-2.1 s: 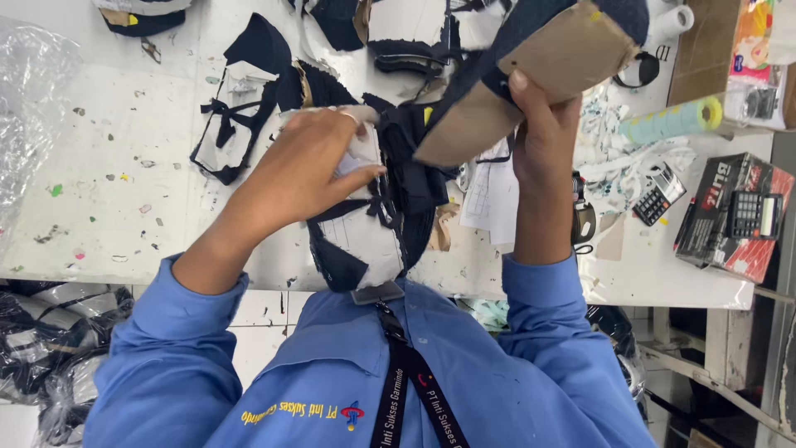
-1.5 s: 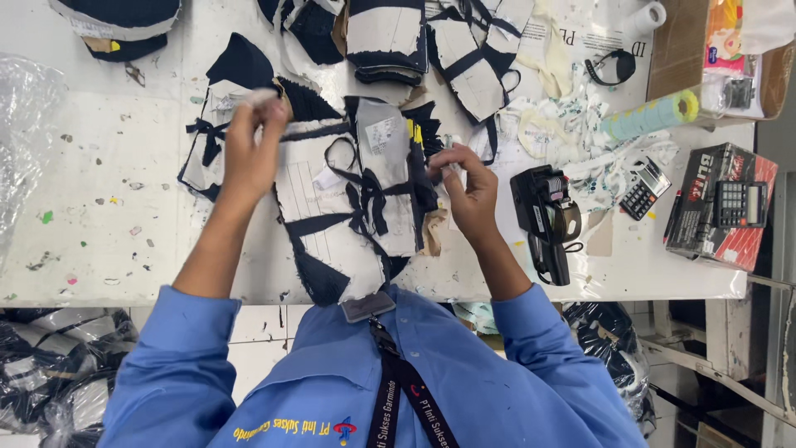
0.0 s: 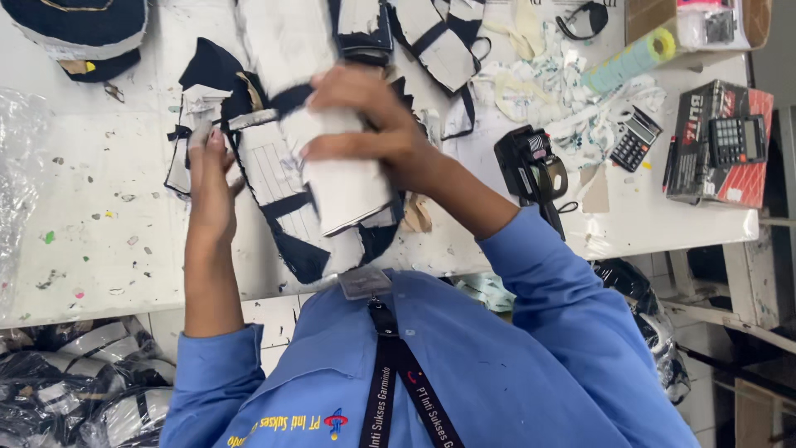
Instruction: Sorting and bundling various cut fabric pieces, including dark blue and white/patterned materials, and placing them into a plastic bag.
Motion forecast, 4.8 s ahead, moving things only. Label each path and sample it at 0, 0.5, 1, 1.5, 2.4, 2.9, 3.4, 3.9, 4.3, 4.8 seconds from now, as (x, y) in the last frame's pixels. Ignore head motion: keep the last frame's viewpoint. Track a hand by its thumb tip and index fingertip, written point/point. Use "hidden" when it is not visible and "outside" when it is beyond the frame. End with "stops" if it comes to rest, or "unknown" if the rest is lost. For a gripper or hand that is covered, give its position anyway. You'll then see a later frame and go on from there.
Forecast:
long navy bundle with white and tan faces: (311, 100) (308, 154) stops
navy bundle with yellow stickers: (396, 117) (396, 117) (396, 117) (373, 107) (387, 105) stops
rounded navy fabric bundle: (81, 25) (81, 25) (81, 25) (81, 25) (81, 25) outside outside outside outside outside
small tied navy and white bundle: (201, 118) (201, 118) (201, 118) (201, 118) (194, 102) (167, 90) stops
folded navy and tan bundle: (277, 9) (277, 9) (277, 9) (277, 9) (277, 9) (277, 9) (277, 9) (277, 9) outside outside
left hand: (223, 129)/(220, 116) (367, 205)/(321, 179) (411, 190)/(413, 165) (398, 127)/(395, 115) (195, 144)/(178, 133) (83, 8)/(13, 18) (228, 46)/(231, 17) (131, 7)/(106, 37) (272, 14)/outside outside
right hand: (319, 153)/(313, 153) (454, 151)/(443, 120) (457, 195)/(455, 194) (597, 116)/(623, 87) (418, 187)/(418, 181) (422, 194)/(417, 189) (428, 214)/(429, 209) (434, 219)/(434, 216) (441, 237)/(444, 242) (417, 219)/(413, 222)

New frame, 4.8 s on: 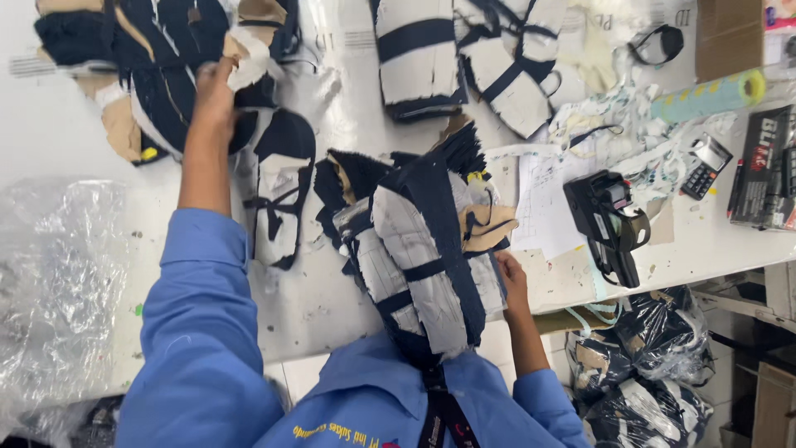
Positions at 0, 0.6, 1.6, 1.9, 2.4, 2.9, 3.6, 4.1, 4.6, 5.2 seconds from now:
long navy bundle with white and tan faces: (429, 255) (429, 255) (425, 246) (480, 245) (510, 213) (605, 251) (640, 237) outside outside (793, 271)
wide white-topped navy bundle: (379, 280) (379, 280) (383, 260) (408, 270) (411, 276) (404, 275) (373, 257) (301, 277) (248, 293) (384, 277)
curved navy fabric bundle: (346, 187) (346, 187) (354, 179) (480, 278) stops
navy bundle with yellow stickers: (463, 156) (463, 156) (477, 150) (477, 163) (477, 181) (477, 197) stops
small tied navy and white bundle: (281, 187) (284, 179) (204, 122) stops
folded navy and tan bundle: (259, 44) (321, 145) stops
left hand: (239, 60)/(238, 59) (297, 215)/(256, 195) (423, 291)/(378, 265) (465, 307)/(385, 253) (422, 303)/(364, 253) (405, 298)/(369, 273) (369, 261)/(328, 262) unknown
right hand: (495, 265)/(491, 269) (483, 264)/(487, 254) (434, 269)/(489, 203) (464, 281)/(506, 216) (528, 248)/(539, 201) (620, 268)/(559, 244) (680, 258)/(591, 219) outside/(748, 281) outside outside/(750, 266)

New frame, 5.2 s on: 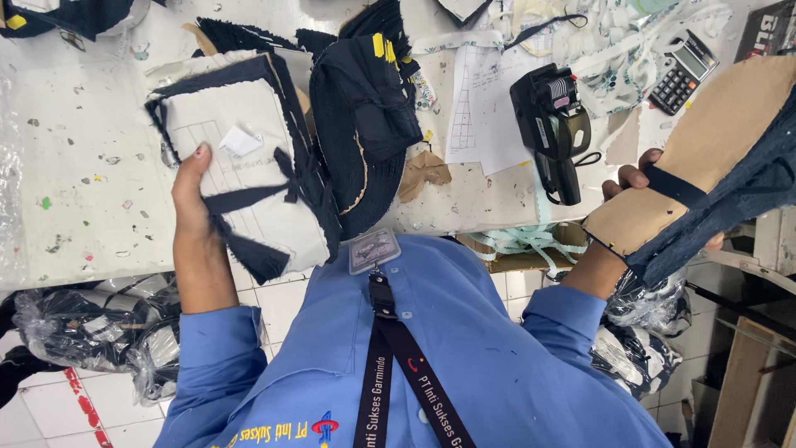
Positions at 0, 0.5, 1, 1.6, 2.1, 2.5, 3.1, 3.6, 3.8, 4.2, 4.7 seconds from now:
long navy bundle with white and tan faces: (703, 168) (676, 125) (644, 111) (617, 114) (554, 118) (499, 100) (447, 92) (355, 122) (332, 139) (312, 102) (296, 84)
wide white-topped navy bundle: (243, 168) (274, 159) (275, 163) (275, 163) (264, 160) (257, 156) (257, 156) (257, 156) (217, 119) (254, 168) (254, 168)
white-topped bundle with looped tie: hidden hidden hidden hidden hidden hidden (357, 99) (258, 167) (278, 160) (274, 169) (268, 157)
left hand: (208, 153)/(222, 140) (212, 139)/(185, 132) (168, 182)/(183, 169) (236, 212)/(146, 161) (308, 203)/(236, 183) (393, 152)/(429, 123) (328, 129)/(314, 65) (255, 151)/(209, 134) (277, 143)/(197, 119) (124, 71)/(78, 31) outside
right hand: (716, 247)/(658, 164) (696, 204)/(621, 131) (674, 183)/(594, 119) (574, 128)/(537, 106) (537, 138)/(484, 101) (549, 148)/(476, 94) (456, 172)/(447, 96) (357, 162)/(385, 75) (329, 159)/(355, 93) (277, 210)/(301, 100) (265, 191)/(288, 91)

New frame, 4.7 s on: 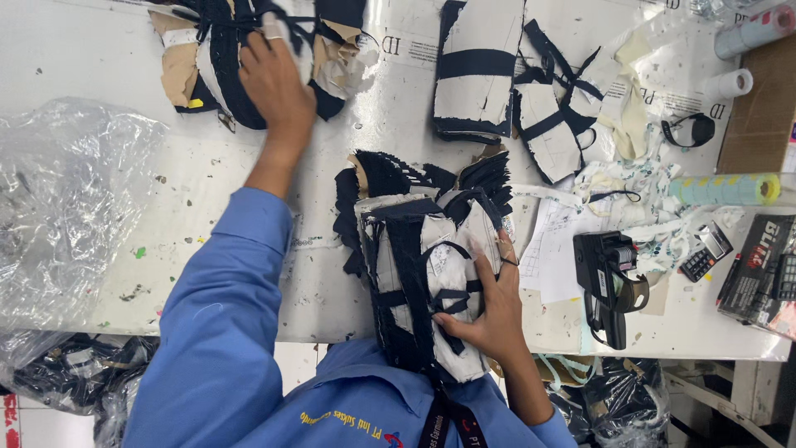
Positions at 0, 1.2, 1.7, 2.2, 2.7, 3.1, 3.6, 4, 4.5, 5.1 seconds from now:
long navy bundle with white and tan faces: (483, 243) (481, 240) (484, 240) (486, 240) (488, 243) (490, 240) (487, 237) (497, 278) (478, 272) (353, 312)
wide white-topped navy bundle: (386, 280) (386, 280) (386, 280) (386, 280) (386, 280) (386, 280) (386, 280) (386, 280) (382, 286) (255, 361)
white-topped bundle with looped tie: (442, 292) (448, 289) (450, 287) (449, 287) (445, 286) (446, 278) (443, 278) (441, 295) (428, 290) (289, 350)
curved navy fabric bundle: (379, 187) (379, 187) (379, 187) (379, 187) (379, 187) (379, 187) (379, 187) (379, 187) (380, 174) (257, 224)
navy bundle with yellow stickers: (488, 180) (488, 180) (488, 180) (488, 180) (488, 180) (488, 180) (488, 180) (488, 180) (493, 182) (386, 216)
rounded navy fabric bundle: (243, 75) (336, 52) (323, 56) (323, 56) (327, 48) (249, 23) (248, 39) stops
folded navy and tan bundle: (338, 56) (397, 63) (404, 69) (404, 69) (404, 69) (404, 69) (391, 62) (388, 92) stops
tan and navy bundle with white tie: (184, 65) (184, 65) (201, 42) (149, 78) (157, 88) stops
left hand: (307, 89)/(272, 30) (358, 44)/(362, 28) (217, 67)/(170, 41) (192, 86)/(139, 79) (373, 66)/(330, 13) (238, 31)/(212, 27) (366, 64)/(340, 49) (352, 168)/(327, 153) (360, 280)/(380, 265) (249, 326)/(266, 321)
right hand: (433, 321)/(471, 243) (435, 315)/(474, 240) (440, 315)/(475, 242) (441, 315)/(477, 240) (446, 317)/(483, 245) (450, 316)/(485, 243) (446, 316)/(481, 243) (571, 265)/(557, 243) (490, 253)/(463, 246) (363, 294)/(361, 271)

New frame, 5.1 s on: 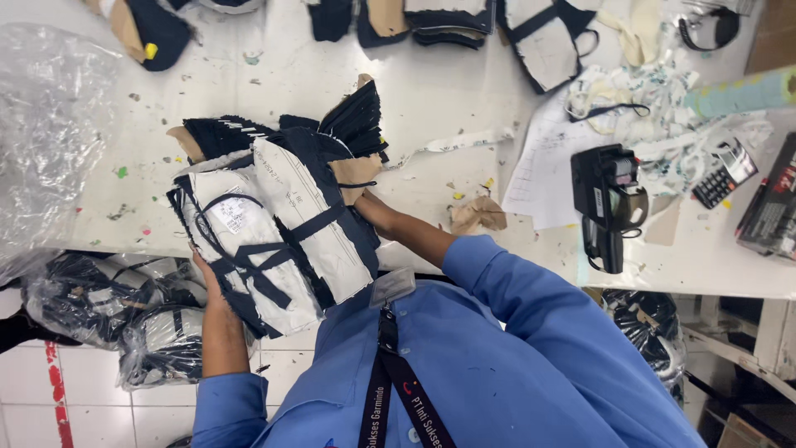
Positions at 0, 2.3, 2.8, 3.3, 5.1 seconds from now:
long navy bundle with white and tan faces: (317, 218) (144, 153) (144, 153) (153, 140) hidden
wide white-topped navy bundle: (211, 255) hidden outside (34, 162) hidden
white-topped bundle with looped tie: (249, 249) (46, 183) (46, 183) (69, 144) hidden
curved navy fabric bundle: (224, 137) (210, 236) (210, 236) (57, 21) hidden
navy bundle with yellow stickers: (354, 124) (257, 86) (257, 86) (249, 62) (214, 66)
clear plastic bag: (52, 143) (500, 58) (464, 96) (464, 96) hidden
left hand: (213, 230)/(236, 233) outside outside (88, 253)/(136, 260) unknown
right hand: (324, 195)/(331, 183) (553, 164)/(605, 152) (474, 207)/(495, 196) (202, 116)/(249, 121) (540, 137)/(547, 121)

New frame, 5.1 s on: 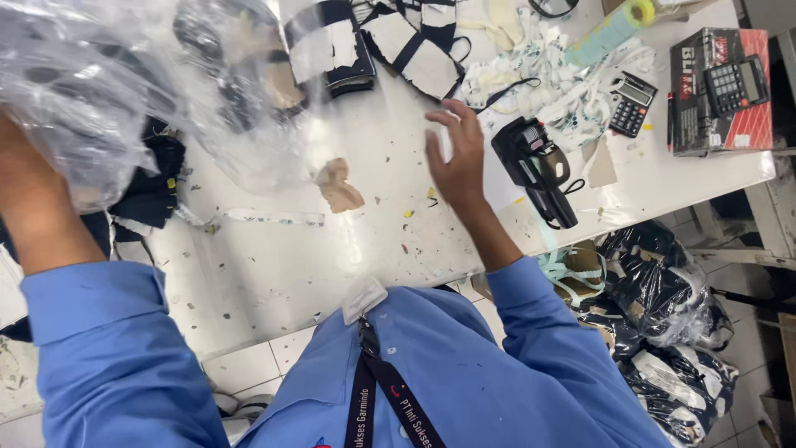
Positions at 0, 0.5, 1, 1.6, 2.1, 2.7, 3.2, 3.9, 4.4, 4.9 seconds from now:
clear plastic bag: hidden (97, 65) (110, 136) stops
white printed fabric strip: hidden (490, 79) outside (445, 147) (295, 229) (300, 226) stops
black label gun: (535, 168) (535, 168) (535, 168) (535, 168) (535, 168) (533, 162) (650, 196) (492, 143) (502, 147) (502, 147)
white paper sheet with diagram: (498, 174) (498, 174) (498, 174) (498, 174) (498, 174) (498, 174) (521, 168) (548, 181) stops
right hand: (431, 136)/(429, 122) (459, 94)/(477, 83) outside (639, 81)/(613, 90) (457, 187)/(469, 175) (531, 198)/(562, 195) (644, 224)/(669, 230) (510, 176)/(539, 162) (430, 200)/(442, 167) (376, 27)/(388, 12)

